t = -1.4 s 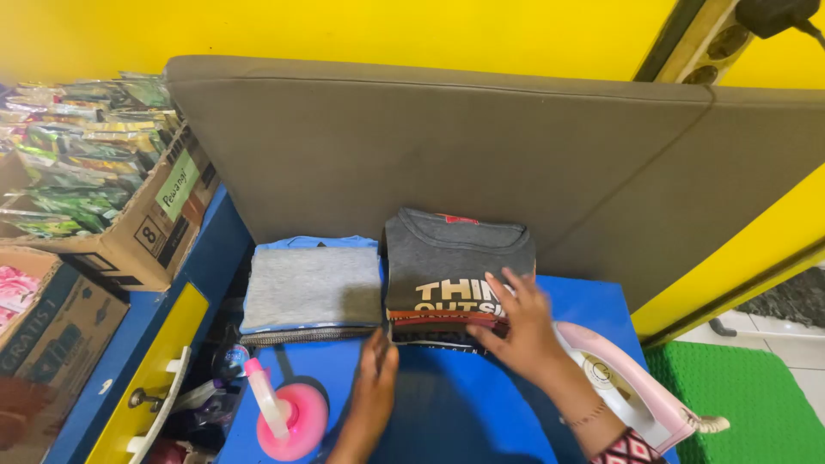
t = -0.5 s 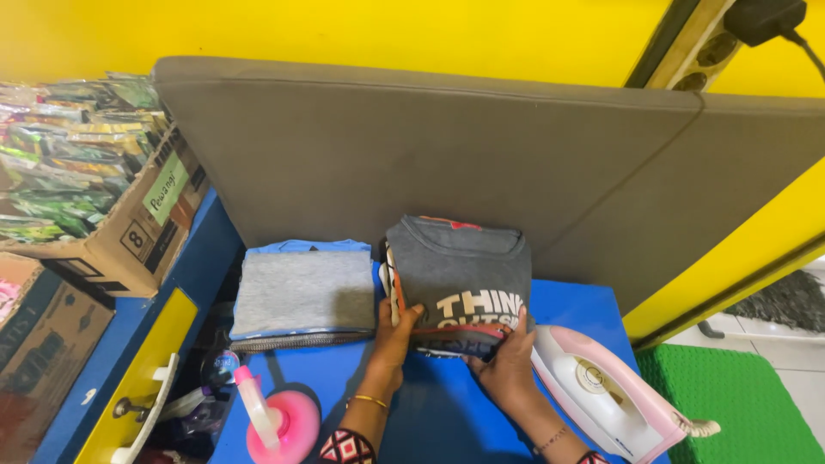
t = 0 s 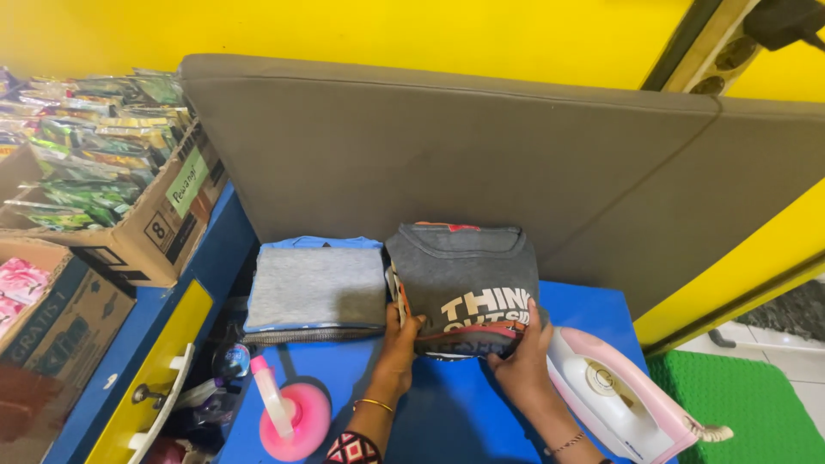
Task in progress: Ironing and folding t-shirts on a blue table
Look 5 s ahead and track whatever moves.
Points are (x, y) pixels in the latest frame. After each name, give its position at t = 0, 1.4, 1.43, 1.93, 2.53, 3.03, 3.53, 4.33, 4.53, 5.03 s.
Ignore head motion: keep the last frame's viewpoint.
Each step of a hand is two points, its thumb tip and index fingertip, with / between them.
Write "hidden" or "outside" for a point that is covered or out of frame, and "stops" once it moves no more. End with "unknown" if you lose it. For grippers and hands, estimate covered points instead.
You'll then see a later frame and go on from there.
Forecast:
dark grey printed t-shirt: (464, 280) (295, 225) (293, 225) (296, 213) (276, 223) (280, 199) (387, 179) (490, 357) (460, 345) (436, 379)
stack of folded shirts with orange polo: (462, 318) (297, 267) (296, 266) (295, 258) (296, 275) (299, 240) stops
left hand: (420, 317)/(415, 306) (297, 255)/(259, 267) (301, 257)/(261, 268) (311, 266)/(276, 259) (360, 300)/(338, 292) (366, 306)/(304, 304) (371, 301)/(321, 289) (416, 351)/(396, 330) (417, 356)/(428, 327) (410, 373)/(393, 341)
right hand: (492, 357)/(535, 299) (336, 313)/(340, 250) (339, 314)/(343, 250) (298, 277)/(288, 226) (274, 270)/(244, 244) (307, 205)/(302, 180) (442, 199)/(442, 165) (488, 344)/(491, 313) (443, 389)/(443, 344) (448, 378)/(440, 348)

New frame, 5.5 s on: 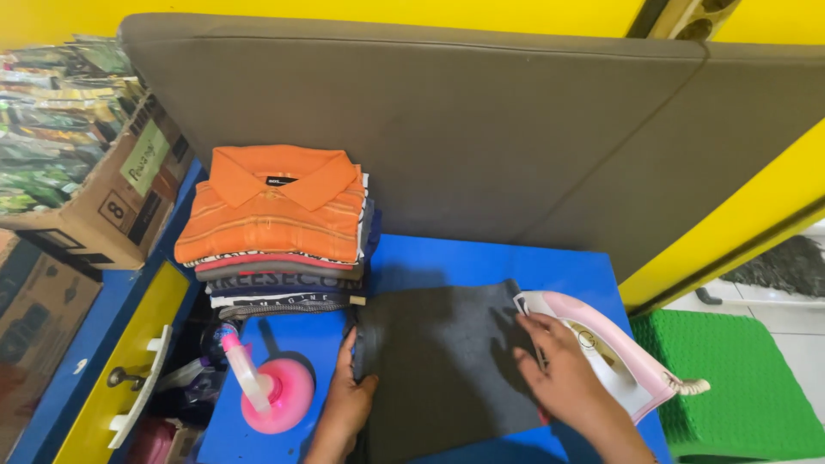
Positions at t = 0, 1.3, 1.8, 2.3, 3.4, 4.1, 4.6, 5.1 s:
dark grey printed t-shirt: (445, 367) (466, 367) (466, 367) (466, 367) (466, 367) (454, 368) (466, 365) (468, 364)
pink and white iron: (599, 351) (587, 354) (592, 309) stops
left hand: (374, 380)/(357, 328) (439, 379)/(428, 340) (458, 369)/(446, 333) (410, 330)/(413, 301) (428, 374)/(416, 343) (391, 375)/(390, 349) (381, 377)/(384, 353) (392, 370)/(395, 349)
right hand: (520, 350)/(518, 315) (560, 316)/(568, 290) (526, 299)/(527, 271) (489, 349)/(498, 317) (418, 305)/(417, 288) (389, 288)/(385, 289) (420, 402)/(418, 378) (434, 399)/(425, 385)

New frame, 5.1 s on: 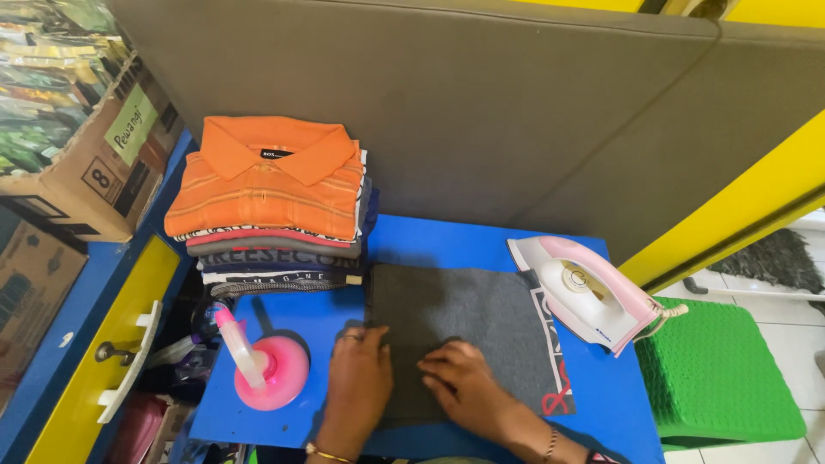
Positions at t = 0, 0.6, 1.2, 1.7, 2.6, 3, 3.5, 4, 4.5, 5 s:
pink and white iron: (584, 290) (584, 290) (584, 290) (584, 290) (584, 290) (584, 290) (581, 291) (596, 281) (521, 303) (481, 288)
left hand: (385, 349)/(389, 328) (444, 348)/(434, 312) (445, 347)/(435, 311) (455, 339)/(436, 308) (455, 328)/(441, 294) (454, 329)/(440, 294) (454, 327)/(440, 293) (454, 328)/(440, 293) (452, 324)/(429, 281) (452, 323)/(436, 280)
right hand: (426, 377)/(418, 364) (496, 320)/(494, 298) (522, 281)/(519, 279) (459, 331)/(465, 297) (477, 317)/(479, 291) (577, 243)/(590, 215) (567, 254)/(576, 249) (585, 252)/(594, 237) (506, 284)/(512, 265) (460, 272)/(468, 251)

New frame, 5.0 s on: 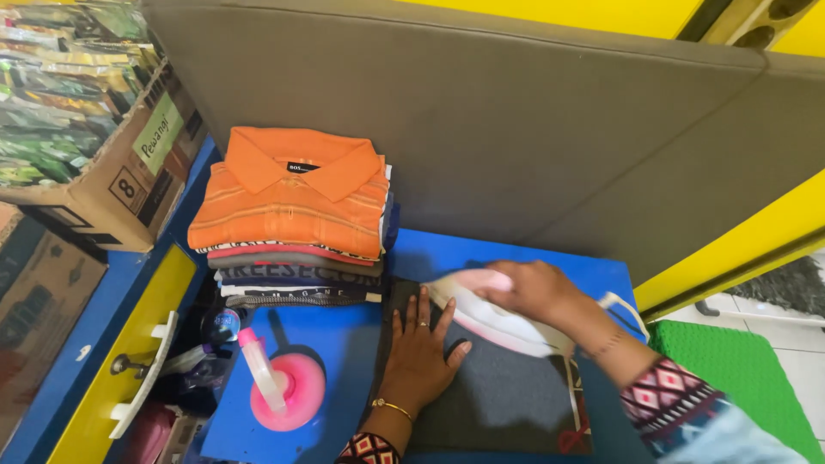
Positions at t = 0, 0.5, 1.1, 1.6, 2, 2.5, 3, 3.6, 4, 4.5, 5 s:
pink and white iron: (500, 312) (546, 310) (500, 345) (485, 406) (545, 370) (529, 315) (537, 346) (483, 312) (515, 405) (571, 376) (529, 308)
left hand: (467, 344)/(451, 299) (460, 333)/(438, 292) (424, 334)/(412, 298) (400, 323)/(393, 293) (453, 368)/(440, 321) (456, 369)/(443, 326) (458, 367)/(443, 321) (453, 363)/(435, 316) (425, 335)/(410, 298) (457, 368)/(445, 326) (457, 369)/(444, 328)
right hand: (478, 294)/(485, 271) (529, 289)/(534, 272) (489, 333)/(485, 307) (476, 425)/(474, 390) (530, 359)/(535, 328) (513, 294)/(520, 275) (524, 325)/(530, 299) (461, 292)/(464, 275) (510, 411)/(503, 372) (563, 364)/(567, 333) (512, 287)/(520, 270)

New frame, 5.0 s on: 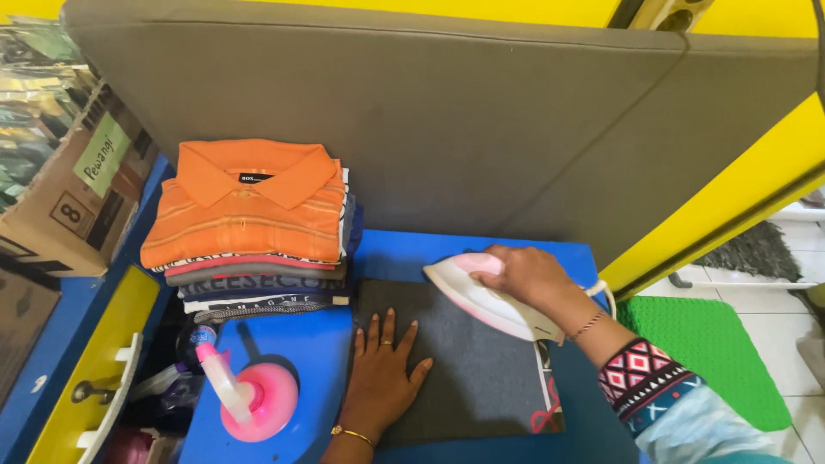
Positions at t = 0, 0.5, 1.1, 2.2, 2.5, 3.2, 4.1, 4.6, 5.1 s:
dark grey printed t-shirt: (451, 358) (451, 358) (451, 358) (457, 360) (465, 355) (412, 358) (433, 358) (434, 356) (438, 349)
pink and white iron: (492, 295) (560, 280) (553, 284) (567, 280) stops
left hand: (430, 361)/(416, 322) (430, 365)/(416, 325) (430, 363)/(415, 325) (431, 360)/(417, 322) (436, 351)/(426, 312) (388, 365)/(363, 317) (374, 347)/(375, 339) (365, 332)/(364, 334) (367, 321)/(365, 319)
right hand: (476, 277)/(485, 259) (541, 253)/(559, 243) (532, 262)/(545, 232) (533, 355)/(538, 338) (528, 354)/(538, 306) (414, 317)/(412, 289) (480, 317)/(484, 310) (480, 304)/(485, 312) (486, 306)/(492, 297)

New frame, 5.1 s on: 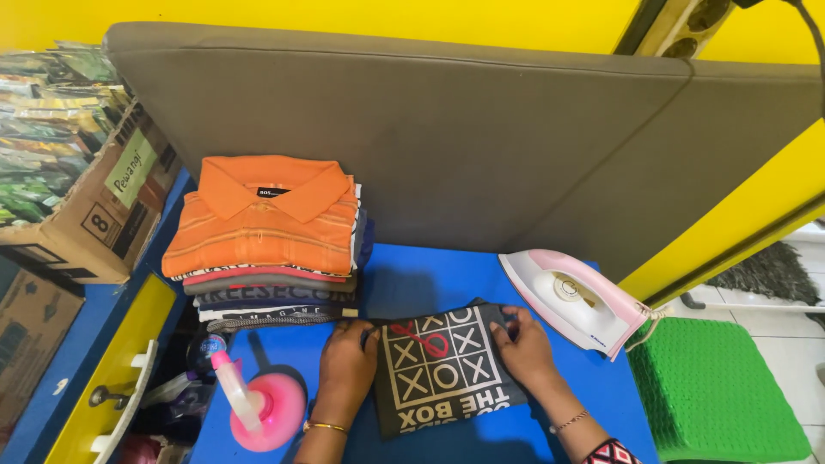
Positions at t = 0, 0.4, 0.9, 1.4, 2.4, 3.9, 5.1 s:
pink and white iron: (574, 298) (574, 298) (574, 298) (574, 298) (574, 298) (571, 299) (485, 344)
left hand: (374, 335)/(373, 332) (370, 335)/(372, 335) (367, 334)/(374, 322) (367, 332)/(377, 318) (430, 356)/(412, 326) (439, 360)/(416, 323) (435, 368)/(405, 331)
right hand: (493, 322)/(499, 313) (481, 311)/(480, 309) (477, 305)/(474, 286) (443, 341)/(454, 307) (440, 329)/(456, 297) (540, 257)/(571, 245) (456, 323)/(460, 301)

